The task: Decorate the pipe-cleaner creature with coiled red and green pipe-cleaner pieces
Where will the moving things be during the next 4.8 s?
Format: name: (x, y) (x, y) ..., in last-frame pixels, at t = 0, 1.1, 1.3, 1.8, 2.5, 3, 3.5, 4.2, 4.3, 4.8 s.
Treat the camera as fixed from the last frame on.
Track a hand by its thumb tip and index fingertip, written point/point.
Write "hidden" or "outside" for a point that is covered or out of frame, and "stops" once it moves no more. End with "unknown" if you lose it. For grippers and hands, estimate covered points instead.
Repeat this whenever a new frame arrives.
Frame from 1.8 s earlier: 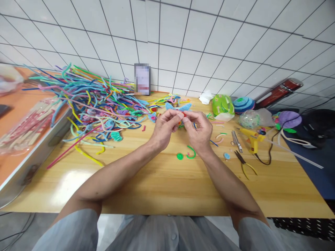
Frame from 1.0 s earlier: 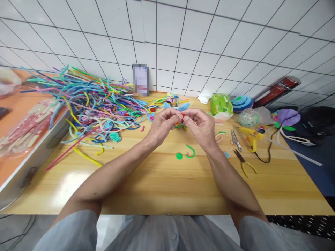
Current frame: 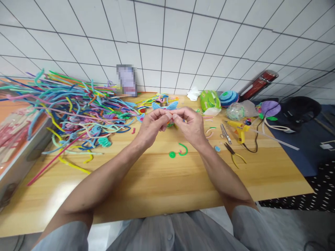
red pipe-cleaner coil: hidden (171, 116) (172, 118) (173, 120) (174, 118) (175, 136) (167, 148) (168, 152) stops
left hand: (174, 115)/(170, 120) (171, 112)/(170, 118) (173, 114)/(171, 120) (174, 118)/(169, 122) (173, 118)/(170, 123) (177, 136)/(173, 137) (164, 150)/(164, 150) (170, 154)/(167, 155) (169, 154)/(166, 155) (168, 152)/(167, 154)
right hand: (173, 115)/(168, 115) (174, 115)/(171, 112) (174, 114)/(171, 114) (172, 116)/(171, 116) (175, 114)/(173, 113) (173, 135)/(176, 131) (166, 146)/(170, 142) (168, 152)/(168, 150) (169, 152)/(168, 151) (170, 150)/(171, 152)

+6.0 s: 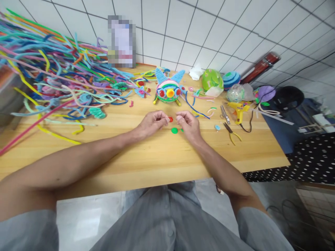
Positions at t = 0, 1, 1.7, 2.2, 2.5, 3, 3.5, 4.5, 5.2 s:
yellow hot glue gun: (239, 109) (239, 109) (246, 104) (202, 109) (197, 111) (195, 111) stops
right hand: (177, 116)/(175, 115) (213, 104)/(208, 110) (241, 109)/(245, 104) (189, 115)/(196, 117) (190, 116)/(194, 120) (191, 117)/(194, 121) stops

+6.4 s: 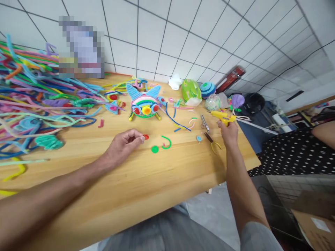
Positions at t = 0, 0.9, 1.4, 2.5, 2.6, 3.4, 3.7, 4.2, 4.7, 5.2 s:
red pipe-cleaner coil: (146, 137) (142, 132) (142, 134) (153, 138) (152, 139) (152, 141) stops
left hand: (146, 139)/(142, 142) (143, 133)/(138, 138) (142, 135)/(138, 139) (154, 139)/(151, 143) (153, 140)/(151, 144) (153, 143)/(151, 147) (153, 142)/(152, 147) (151, 145)/(154, 146) stops

